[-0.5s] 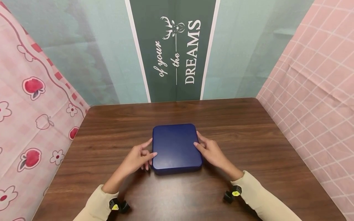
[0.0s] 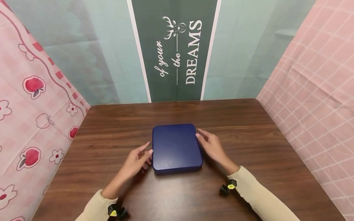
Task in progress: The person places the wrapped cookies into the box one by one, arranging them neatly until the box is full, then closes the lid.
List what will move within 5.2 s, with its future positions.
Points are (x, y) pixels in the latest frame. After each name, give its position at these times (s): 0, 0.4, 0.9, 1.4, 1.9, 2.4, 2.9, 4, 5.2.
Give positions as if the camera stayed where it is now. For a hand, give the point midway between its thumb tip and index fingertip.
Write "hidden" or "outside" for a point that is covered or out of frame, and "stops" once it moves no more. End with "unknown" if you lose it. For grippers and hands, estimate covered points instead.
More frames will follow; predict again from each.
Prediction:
left hand: (154, 148) (154, 155) (157, 159) (157, 159) (157, 159) (157, 159) (149, 148) (159, 129) (156, 141)
right hand: (200, 132) (196, 126) (194, 126) (194, 126) (194, 126) (194, 126) (203, 128) (204, 152) (200, 142)

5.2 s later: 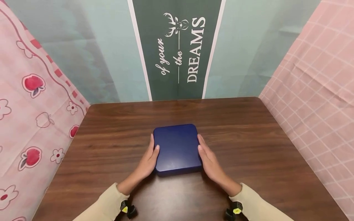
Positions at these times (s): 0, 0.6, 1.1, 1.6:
dark blue square tin box: (177, 149) (178, 147) (182, 140) (182, 136)
left hand: (158, 140) (160, 144) (165, 136) (166, 131)
right hand: (202, 142) (199, 139) (203, 132) (203, 128)

